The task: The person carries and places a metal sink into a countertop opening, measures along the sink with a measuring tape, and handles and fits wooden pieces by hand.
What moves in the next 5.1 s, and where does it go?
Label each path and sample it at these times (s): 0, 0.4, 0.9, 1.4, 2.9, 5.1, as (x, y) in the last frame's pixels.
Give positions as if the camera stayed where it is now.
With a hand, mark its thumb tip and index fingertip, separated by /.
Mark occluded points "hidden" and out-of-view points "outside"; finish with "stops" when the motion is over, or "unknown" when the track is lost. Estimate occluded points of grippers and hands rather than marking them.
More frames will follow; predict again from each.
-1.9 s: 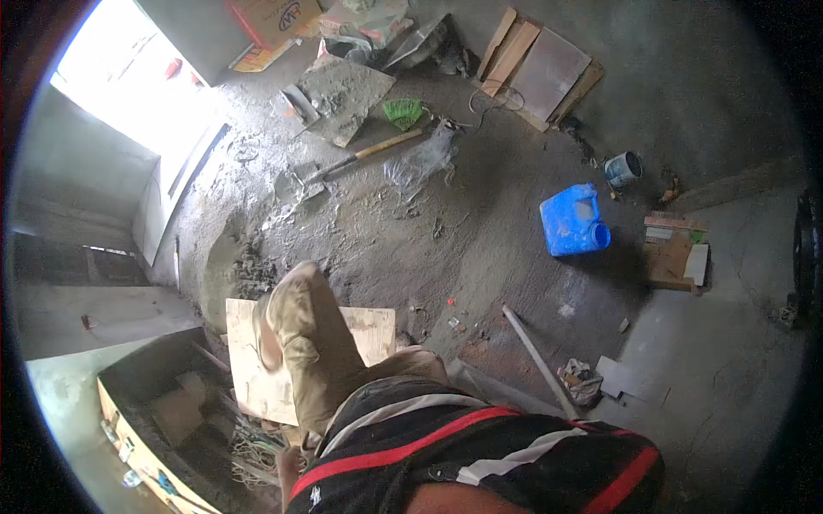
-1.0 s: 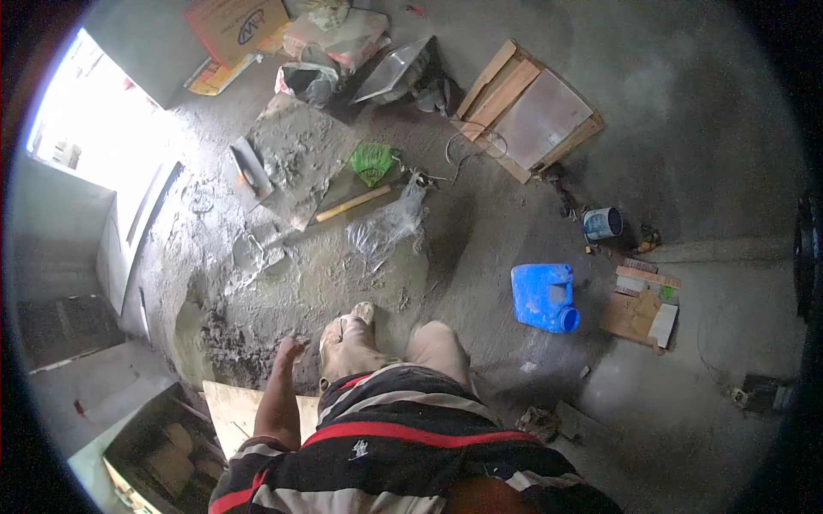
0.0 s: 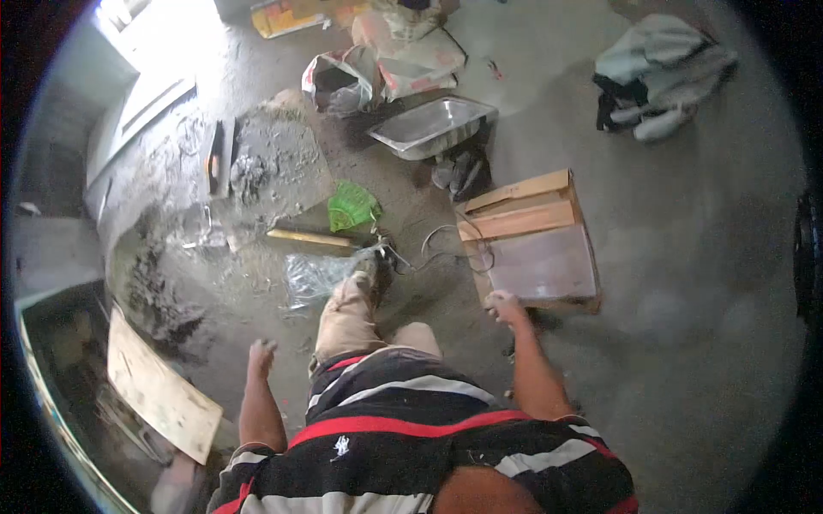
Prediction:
stainless steel sink: (432, 127) (432, 127) (425, 128) (426, 131) (237, 432) hidden
left hand: (275, 349)/(271, 348) (287, 318)/(276, 319) (489, 364)/(486, 374) (463, 355)/(452, 367) (288, 509)/(286, 500) unknown
right hand: (488, 300)/(487, 298) (475, 216)/(472, 211) (450, 136)/(435, 118) (450, 127)/(449, 127) (250, 472)/(251, 474) unknown

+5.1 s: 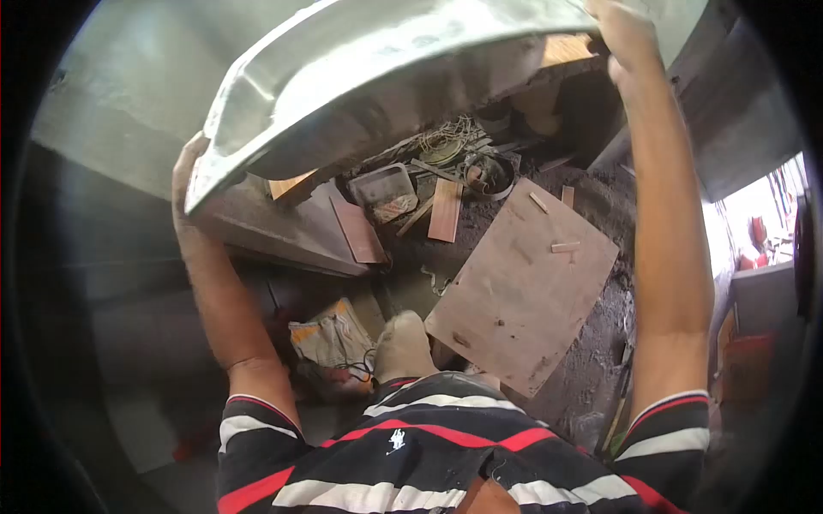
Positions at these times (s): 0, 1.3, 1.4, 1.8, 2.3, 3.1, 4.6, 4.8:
stainless steel sink: (386, 75) (278, 32) (278, 33) (278, 32) (280, 30) (298, 57) (303, 62) (301, 67)
left hand: (202, 134)/(226, 126) (199, 70)/(209, 66) (199, 71)/(209, 66) (196, 72)/(207, 67) (196, 63)/(204, 62) (248, 104)/(246, 107) stops
right hand: (588, 5)/(586, 10) outside outside outside outside (388, 19)/(389, 21) (386, 41)/(399, 40) (392, 44)/(402, 44)

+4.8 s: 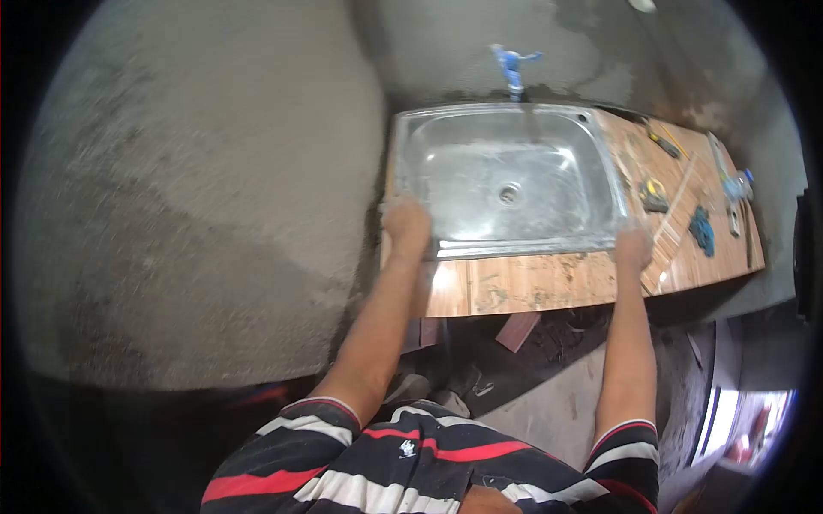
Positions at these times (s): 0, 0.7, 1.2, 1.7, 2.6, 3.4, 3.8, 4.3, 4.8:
stainless steel sink: (508, 181) (523, 186) (551, 183) (546, 169) (507, 179) (502, 178) (501, 188) (499, 180) (491, 179)
left hand: (413, 206)/(402, 198) (430, 227)/(423, 223) (485, 165)/(471, 138) (492, 118)/(492, 95) (469, 123)/(455, 103) (412, 136)/(399, 121) (433, 147)/(416, 134) (413, 140)/(392, 142) (406, 145)/(391, 141)
right hand: (624, 223)/(630, 226) (632, 229)/(632, 231) (639, 233)/(639, 228) (621, 196)/(630, 186) (611, 197)/(623, 182) stops

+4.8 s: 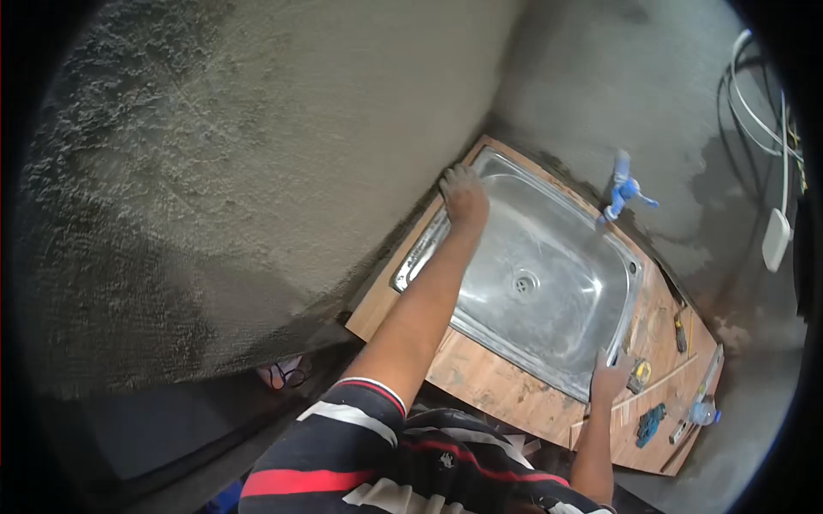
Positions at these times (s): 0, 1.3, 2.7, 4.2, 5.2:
left hand: (477, 183)/(465, 168) (476, 191)/(476, 168) (482, 190)/(478, 168) (444, 262)/(440, 230) (491, 354)/(492, 330)
right hand: (605, 353)/(622, 349) (660, 257)/(656, 263) (627, 247)/(628, 246) (508, 333)/(512, 334) (534, 373)/(544, 360)

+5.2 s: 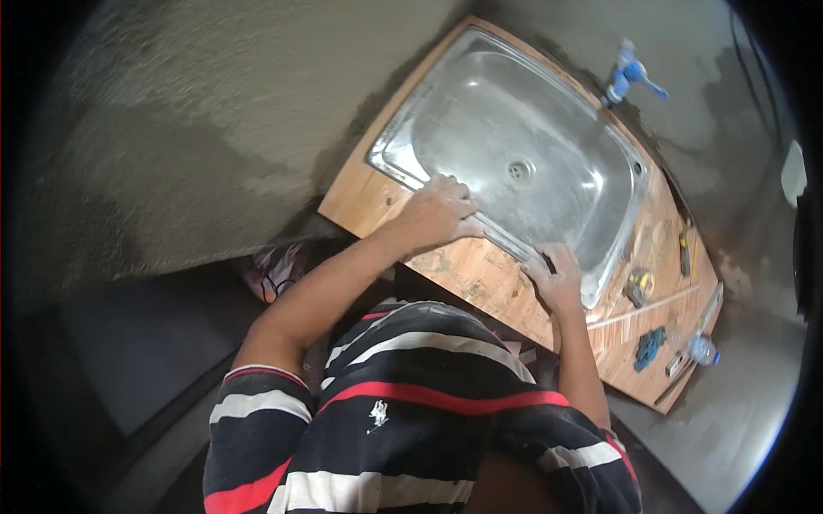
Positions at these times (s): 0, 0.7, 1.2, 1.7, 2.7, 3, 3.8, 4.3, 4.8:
left hand: (479, 235)/(479, 208) (522, 260)/(527, 237) (531, 265)/(535, 248) (526, 261)/(529, 244) (473, 232)/(467, 208) (471, 232)/(467, 208) (474, 233)/(467, 210) (454, 116)/(436, 85) (430, 98)/(419, 93)
right hand: (529, 264)/(541, 249) (651, 303)/(632, 310) (602, 273)/(592, 290) (592, 262)/(592, 256) (578, 229)/(571, 247) (567, 231)/(563, 248) (593, 243)/(586, 259) (555, 260)/(562, 257) (553, 261)/(557, 265)

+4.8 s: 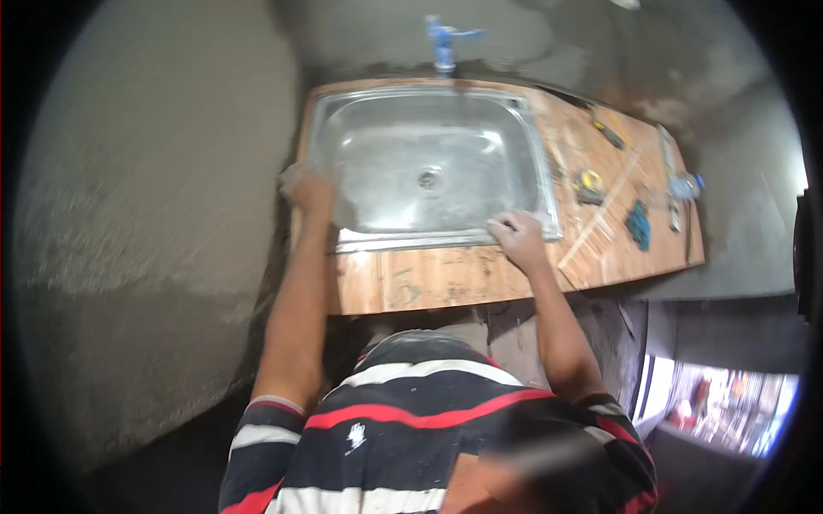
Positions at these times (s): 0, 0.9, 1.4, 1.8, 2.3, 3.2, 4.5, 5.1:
left hand: (322, 175)/(311, 177) (323, 179)/(310, 164) (317, 179)/(305, 160) (311, 176)/(307, 165) (381, 177)/(346, 161) (394, 255)/(382, 240) (317, 505)/(333, 449) (189, 454)/(90, 439)
right hand: (493, 224)/(499, 226) (576, 113)/(567, 118) (547, 100)/(542, 109) (545, 95)/(541, 103) (513, 169)/(510, 170) (478, 194)/(476, 208) (450, 247)/(459, 227) (437, 252)/(464, 223)

